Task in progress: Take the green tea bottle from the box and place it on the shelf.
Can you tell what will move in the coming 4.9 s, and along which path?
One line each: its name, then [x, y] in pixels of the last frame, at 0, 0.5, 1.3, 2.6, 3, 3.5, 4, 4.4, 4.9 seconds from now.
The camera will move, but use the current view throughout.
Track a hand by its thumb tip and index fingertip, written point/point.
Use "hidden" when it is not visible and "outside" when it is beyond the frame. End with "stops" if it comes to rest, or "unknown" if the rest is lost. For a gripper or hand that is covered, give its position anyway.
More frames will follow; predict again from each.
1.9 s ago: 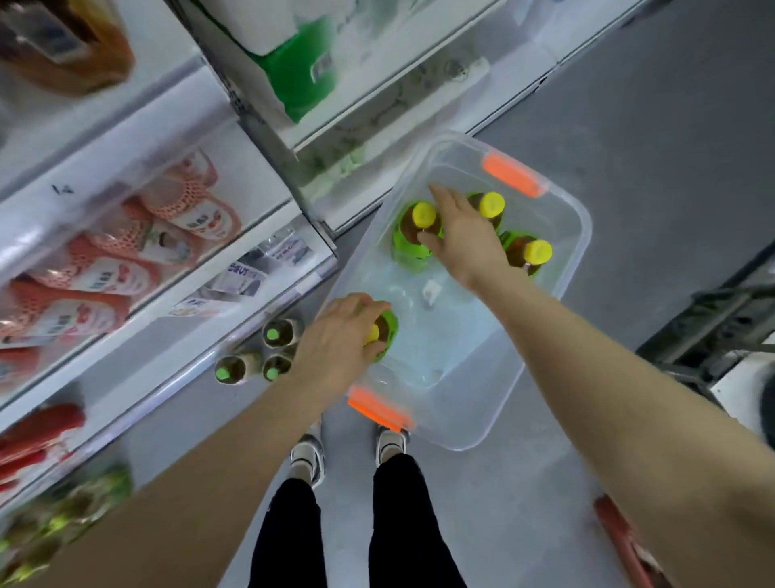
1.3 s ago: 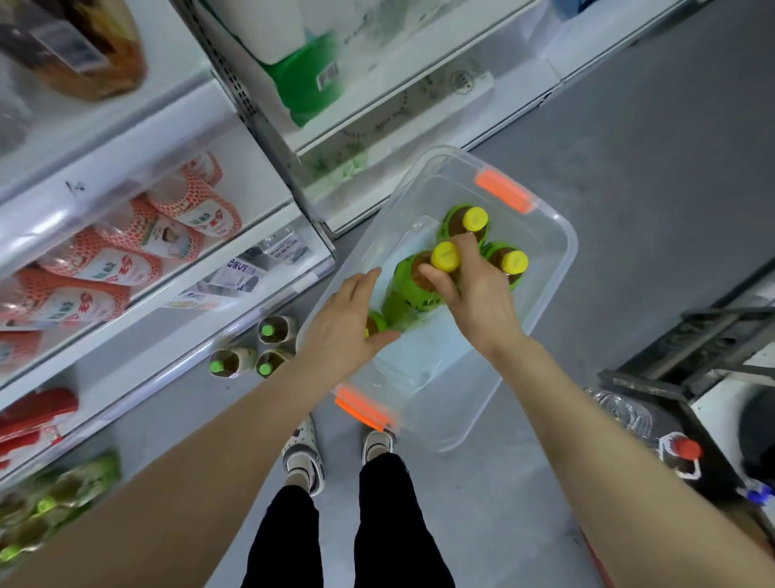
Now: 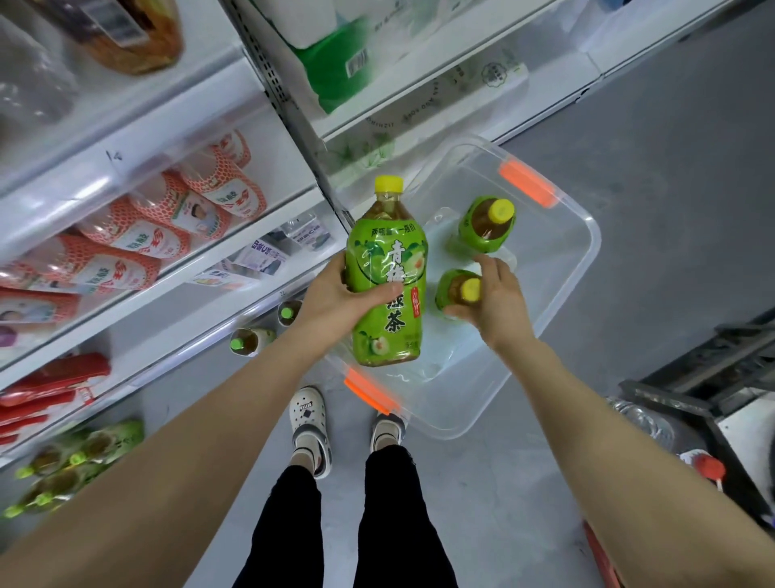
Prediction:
yellow-capped green plum tea bottle: [386, 279] [362, 277] [184, 400] hidden hidden hidden hidden hidden hidden
yellow-capped green plum tea bottle: [459, 292] [447, 277] [346, 360] hidden hidden hidden hidden hidden hidden
left hand: [403, 289]/[376, 261] [375, 285]/[355, 262] [205, 426]/[126, 329] unknown
right hand: [449, 314]/[475, 267] [435, 304]/[460, 251] [327, 356]/[412, 244] unknown

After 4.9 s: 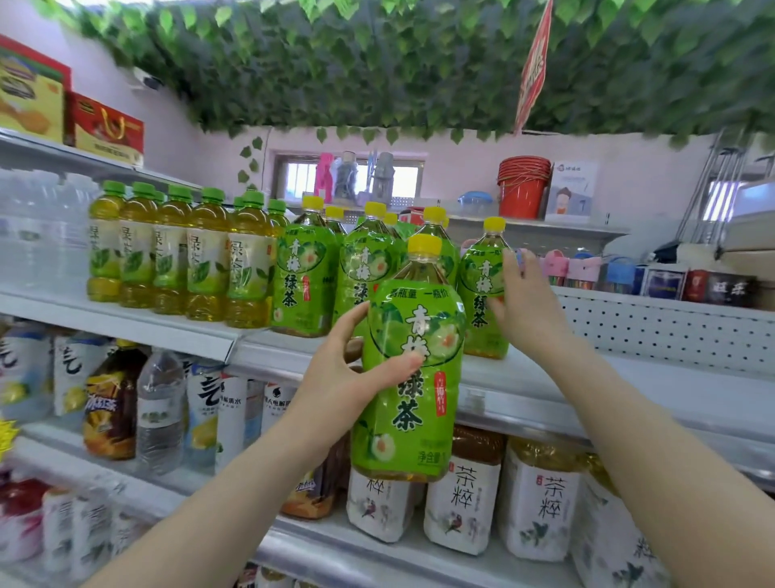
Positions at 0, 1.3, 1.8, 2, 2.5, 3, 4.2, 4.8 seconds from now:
yellow-capped green plum tea bottle: [409, 366] [486, 297] [481, 295] [484, 293] [488, 294] [491, 300] hidden hidden
yellow-capped green plum tea bottle: [487, 291] [483, 234] [483, 234] [483, 234] hidden hidden hidden hidden
left hand: [424, 362]/[375, 297] [434, 317]/[436, 238] [431, 333]/[436, 240] [435, 337]/[438, 240] [441, 336]/[441, 243] [470, 366]/[468, 316] unknown
right hand: [485, 299]/[508, 247] [479, 250]/[517, 222] [462, 352]/[484, 261] [465, 349]/[486, 263] [468, 342]/[487, 260] [526, 369]/[538, 303] unknown

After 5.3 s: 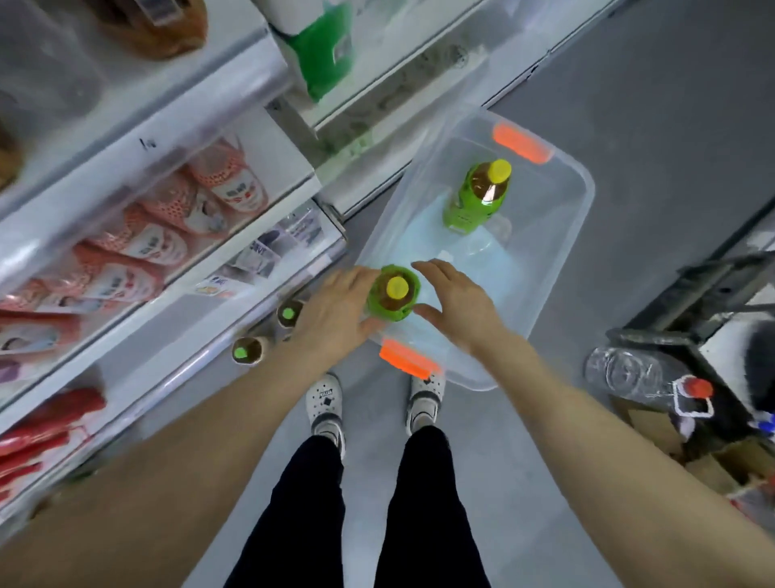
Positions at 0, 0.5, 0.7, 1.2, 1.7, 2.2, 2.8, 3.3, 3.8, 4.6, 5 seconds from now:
yellow-capped green plum tea bottle: [394, 292] [412, 281] [445, 271] [445, 270] [436, 284] [431, 279] [385, 308] outside hidden hidden hidden
yellow-capped green plum tea bottle: [477, 196] [477, 196] [477, 196] [477, 196] [471, 206] [470, 208] [468, 234] [190, 490] hidden hidden hidden
left hand: [382, 324]/[376, 273] [403, 318]/[382, 267] [458, 306]/[420, 237] [482, 283]/[438, 222] [473, 288]/[425, 239] [468, 284]/[417, 240] [432, 316]/[340, 288] outside unknown
right hand: [415, 306]/[416, 263] [420, 282]/[418, 258] [451, 241]/[457, 230] [526, 165]/[525, 146] [478, 195]/[501, 186] [480, 230]/[486, 183] [473, 255]/[506, 187] outside unknown

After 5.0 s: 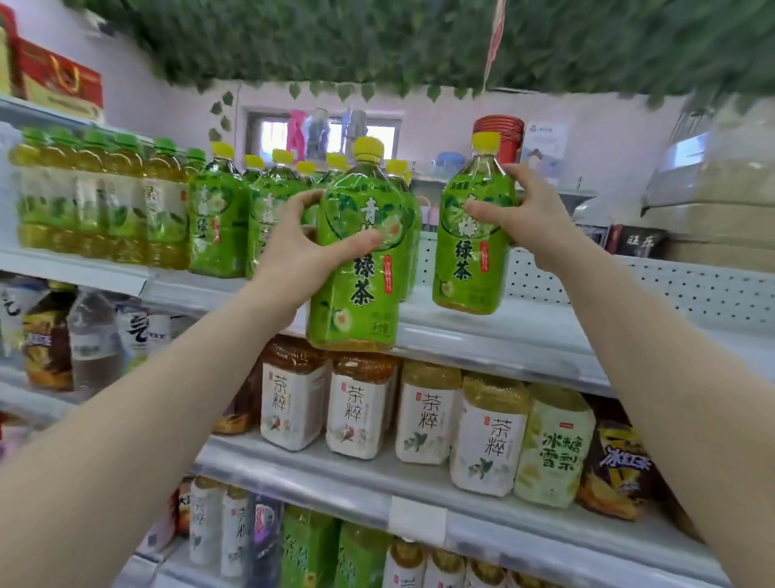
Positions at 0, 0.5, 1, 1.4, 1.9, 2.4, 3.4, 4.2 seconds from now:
yellow-capped green plum tea bottle: [360, 252] [355, 261] [336, 263] [351, 278] [434, 258] [442, 232] [441, 244] [437, 243]
yellow-capped green plum tea bottle: [475, 230] [454, 243] [444, 244] [431, 239] stops
left hand: [379, 231]/[327, 185] [370, 239]/[330, 195] [347, 243]/[313, 197] [374, 262]/[338, 211] [403, 214]/[403, 208] [398, 254]/[404, 186] [392, 279]/[399, 192] [372, 273]/[374, 226]
right hand: [462, 203]/[490, 170] [446, 246]/[478, 176] [431, 277]/[453, 187] [409, 212]/[421, 190] [428, 185]/[445, 185] [429, 182]/[460, 169] [416, 287]/[440, 206] [429, 275]/[435, 213]

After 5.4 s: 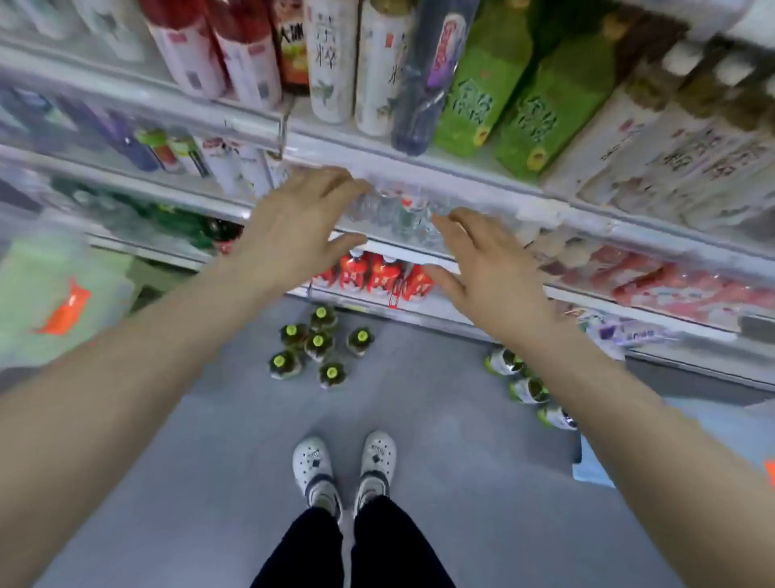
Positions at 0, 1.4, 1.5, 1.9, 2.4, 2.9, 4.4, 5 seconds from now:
green-capped green tea bottle: [332, 375] [332, 375] [331, 371] [328, 376] [322, 385] [334, 352] hidden hidden
green-capped green tea bottle: [360, 341] [360, 341] [357, 341] [357, 353] [382, 379] [414, 363] hidden hidden
left hand: [359, 237]/[361, 185] [333, 391]/[319, 364] [334, 388]/[321, 364] [337, 387]/[318, 374] [327, 394]/[311, 387] [342, 354]/[318, 334] unknown
right hand: [430, 259]/[444, 220] [367, 353]/[361, 321] [367, 354]/[360, 325] [354, 361]/[370, 350] [381, 379]/[396, 377] [413, 362]/[433, 350] unknown

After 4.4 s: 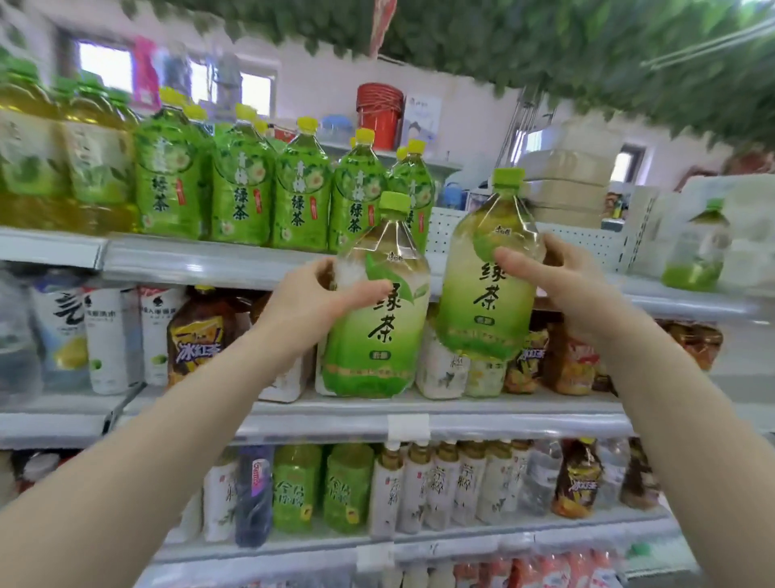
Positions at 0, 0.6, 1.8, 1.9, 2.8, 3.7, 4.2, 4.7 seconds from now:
green-capped green tea bottle: [377, 303] [423, 222] [462, 236] [473, 239] [471, 218] [461, 217] [462, 216] [469, 203]
green-capped green tea bottle: [490, 273] [471, 213] [447, 176] stops
left hand: [399, 285]/[362, 266] [438, 203]/[405, 205] [471, 220]/[444, 221] [484, 220]/[456, 223] [420, 227]/[427, 171] [421, 232]/[427, 173] [424, 236]/[428, 177] [379, 256]/[379, 221]
right hand: [497, 255]/[501, 240] [476, 198]/[485, 189] [478, 191]/[465, 182] [489, 205]/[473, 188] [475, 191]/[477, 179] [442, 252]/[459, 189] [442, 251]/[459, 187] [424, 264]/[430, 218]

